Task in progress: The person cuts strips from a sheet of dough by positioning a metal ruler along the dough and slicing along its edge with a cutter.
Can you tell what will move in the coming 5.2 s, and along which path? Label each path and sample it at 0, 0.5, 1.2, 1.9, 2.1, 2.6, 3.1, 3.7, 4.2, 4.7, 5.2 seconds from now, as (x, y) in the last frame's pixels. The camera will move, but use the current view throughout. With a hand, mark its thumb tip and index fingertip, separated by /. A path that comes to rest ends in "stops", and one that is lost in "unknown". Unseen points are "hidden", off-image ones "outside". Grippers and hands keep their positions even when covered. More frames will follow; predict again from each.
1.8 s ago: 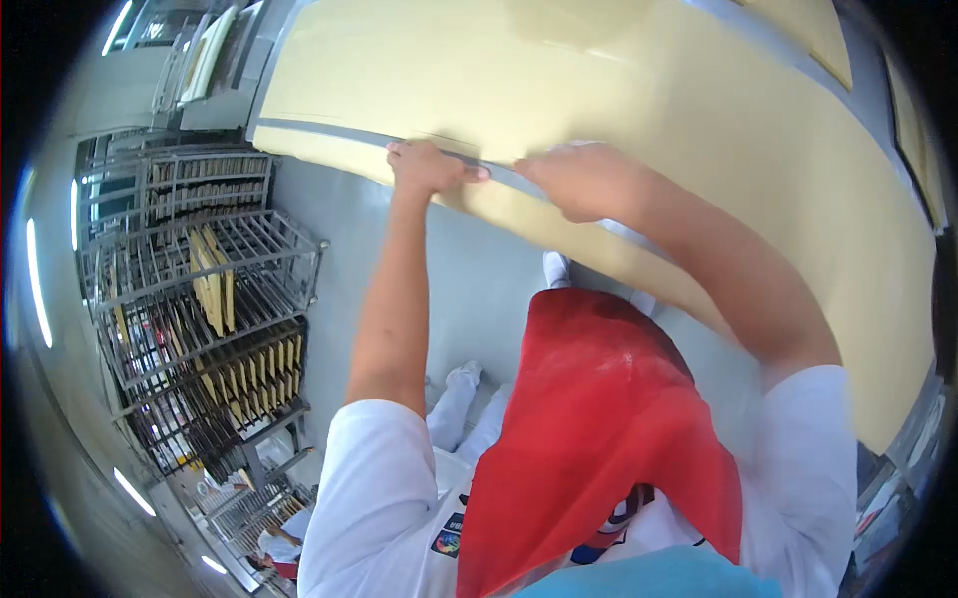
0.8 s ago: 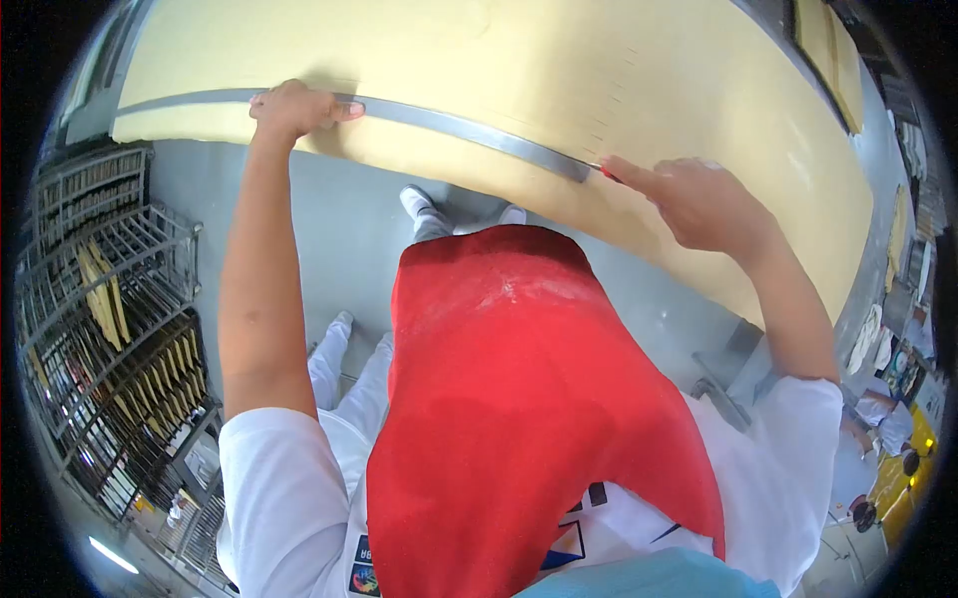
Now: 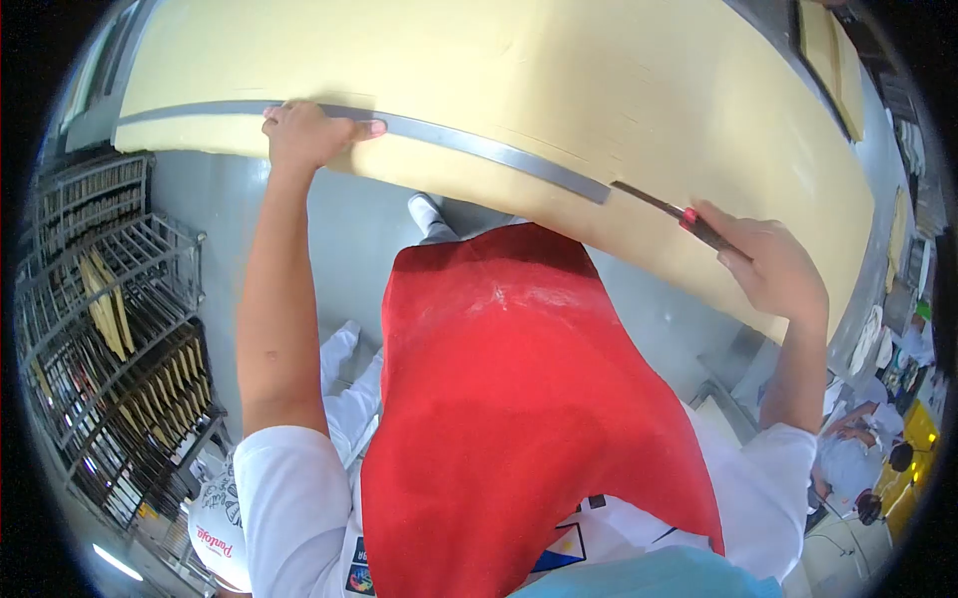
long metal ruler: (397, 124) (238, 108) (202, 107) (199, 112) (200, 112) (216, 113) (314, 123) (317, 131) (315, 132) (318, 136) (325, 136)
red and black cutter: (692, 221) (402, 128) (377, 113) (365, 112) (363, 114) (414, 132) (370, 136) (364, 141) stops
left hand: (381, 134)/(309, 124) (288, 138)/(278, 108) (166, 120)/(162, 108) (166, 125)/(161, 113) (168, 126)/(164, 113) (165, 124)/(156, 119) (163, 121)/(159, 114) (159, 128)/(155, 121) (162, 128)/(155, 121) (162, 128)/(155, 121) (171, 122)/(157, 117)
right hand: (727, 259)/(691, 209) (415, 145)/(414, 116) (382, 131)/(382, 107) (369, 128)/(368, 109) (367, 129)/(365, 109) (432, 149)/(424, 118) (413, 151)/(414, 136) (407, 156)/(409, 143) (407, 167)/(407, 140) stops

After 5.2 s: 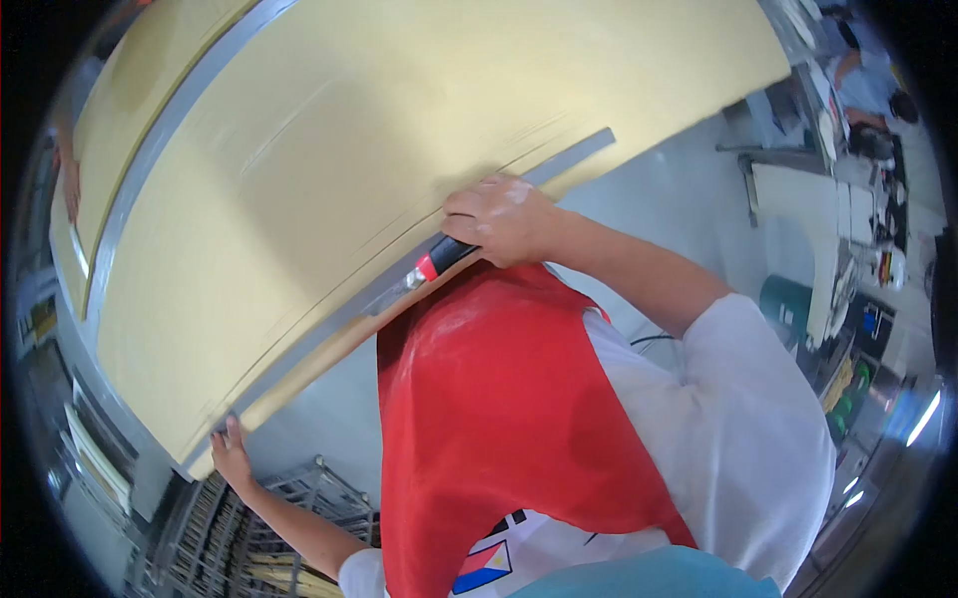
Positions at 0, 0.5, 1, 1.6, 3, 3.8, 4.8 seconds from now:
long metal ruler: (374, 295) (300, 348) (272, 371) (228, 427) (238, 410) (301, 347) (340, 305)
red and black cutter: (430, 266) (444, 241) (320, 234) (181, 460) (216, 431) (233, 419) (321, 332)
left hand: (230, 419)/(212, 428) (250, 401)/(215, 426) (248, 406)/(211, 439) (245, 418)/(213, 444) (244, 404)/(213, 438) (293, 366)/(240, 410) (339, 322)/(273, 373)
right hand: (477, 243)/(456, 230) (477, 237)/(448, 222) (347, 244)/(339, 232) (185, 455)/(172, 457) (217, 424)/(213, 426) (244, 403)/(234, 405) (355, 303)/(320, 319)

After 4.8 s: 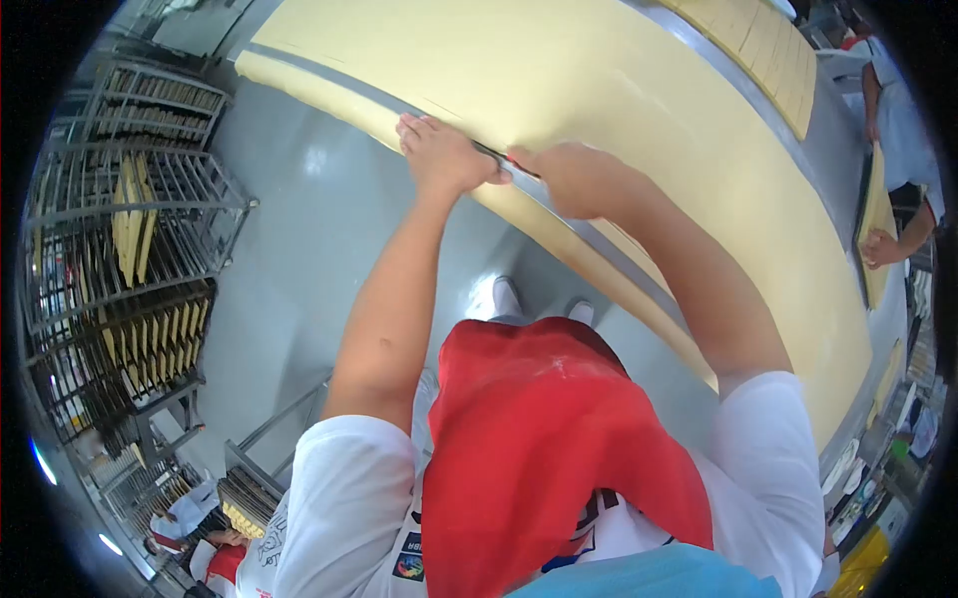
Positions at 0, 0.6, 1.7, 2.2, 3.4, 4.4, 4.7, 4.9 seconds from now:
long metal ruler: (516, 175) (561, 215) (627, 273) (624, 270) (381, 101) stops
red and black cutter: (510, 160) (600, 226) (750, 384) (764, 346) (586, 222) (582, 219) stops
left hand: (498, 177)/(422, 117) (569, 238)/(501, 173) (624, 282)/(572, 231) (642, 296)/(588, 234) (334, 89)/(335, 73) stops
right hand: (555, 189)/(520, 157) (643, 257)/(603, 221) (777, 404)/(755, 378) (764, 383)/(767, 359) (587, 248)/(599, 223) (583, 239)/(596, 220) stops

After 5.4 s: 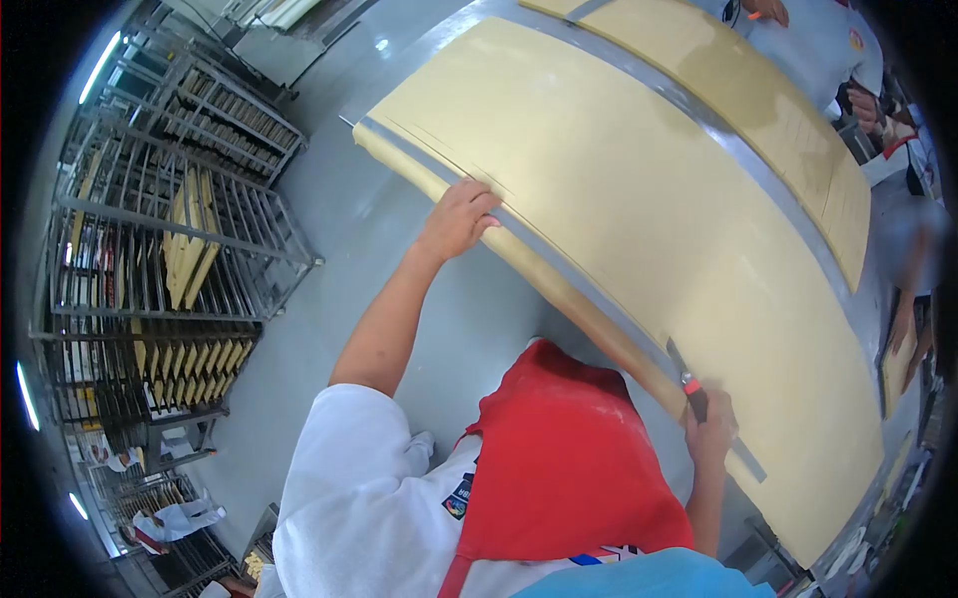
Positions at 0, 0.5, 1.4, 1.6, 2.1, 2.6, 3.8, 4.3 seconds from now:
long metal ruler: (557, 266) (555, 260) (618, 336) (626, 353) (625, 350) (633, 356) (562, 279) (556, 267)
red and black cutter: (692, 389) (692, 387) (682, 400) (681, 404) (682, 402) (685, 403) (693, 412) (700, 407)
left hand: (499, 224)/(498, 204) (498, 221)/(494, 201) (456, 187)/(448, 193) (453, 182)/(443, 190) (461, 184)/(449, 190) (464, 188)/(459, 196) (450, 195)/(464, 198) (446, 195)/(452, 194)
right hand: (692, 407)/(705, 395) (693, 406)/(705, 393) (691, 423)/(704, 411) (690, 431)/(702, 420) (695, 428)/(703, 421) (695, 430)/(704, 418) (692, 428)/(701, 407) (696, 422)/(707, 407)

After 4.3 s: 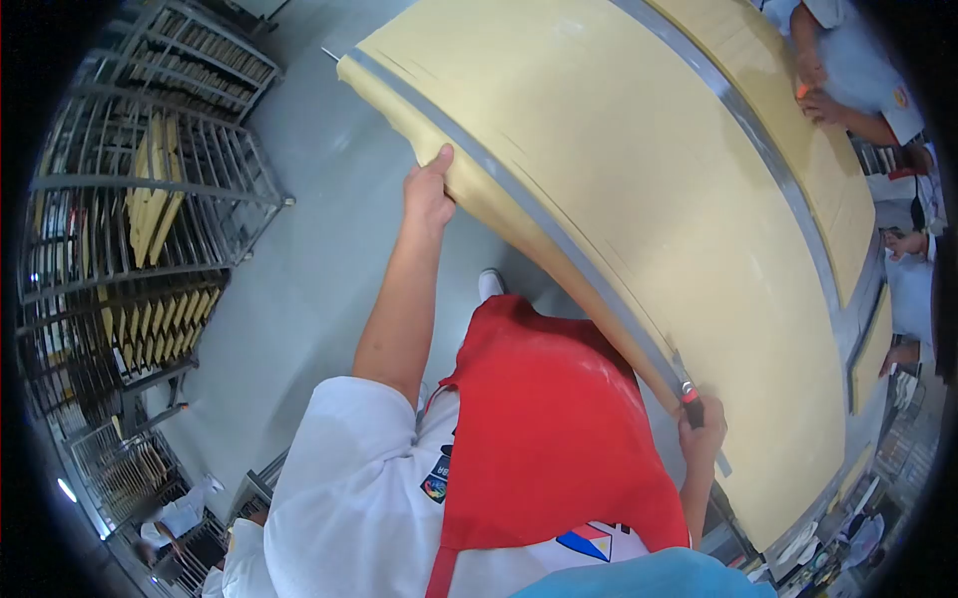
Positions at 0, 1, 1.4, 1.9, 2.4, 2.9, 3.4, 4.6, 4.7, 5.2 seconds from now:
long metal ruler: (557, 233) (547, 227) (554, 237) (562, 252) (566, 257) (582, 274) (596, 288) (645, 349) (639, 343) (581, 268)
left hand: (443, 145)/(449, 143) (414, 109)/(425, 120) (435, 112)/(437, 117) (493, 194)/(494, 196) (517, 215)/(517, 217) (551, 252)/(546, 247) (586, 288)/(575, 279) (578, 283)/(566, 277) (569, 285)/(563, 282) (560, 260)/(561, 255)

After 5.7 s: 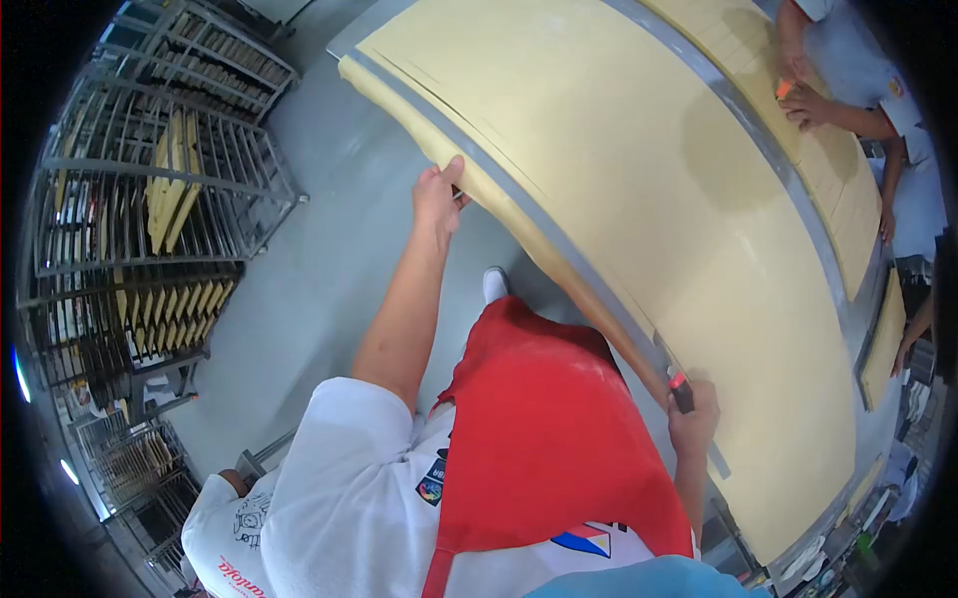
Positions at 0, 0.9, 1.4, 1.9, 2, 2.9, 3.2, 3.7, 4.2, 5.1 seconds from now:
long metal ruler: (554, 235) (549, 230) (546, 226) (543, 218) (545, 218) (544, 217) (542, 217) (539, 213) stops
left hand: (454, 155)/(455, 164) (410, 120)/(414, 132) (393, 105)/(394, 115) (394, 101)/(389, 106) (393, 102)/(385, 103) (383, 91)/(382, 96) (386, 90)/(381, 95) (388, 96)/(381, 92) (411, 89)/(371, 76) (442, 142)/(406, 109)

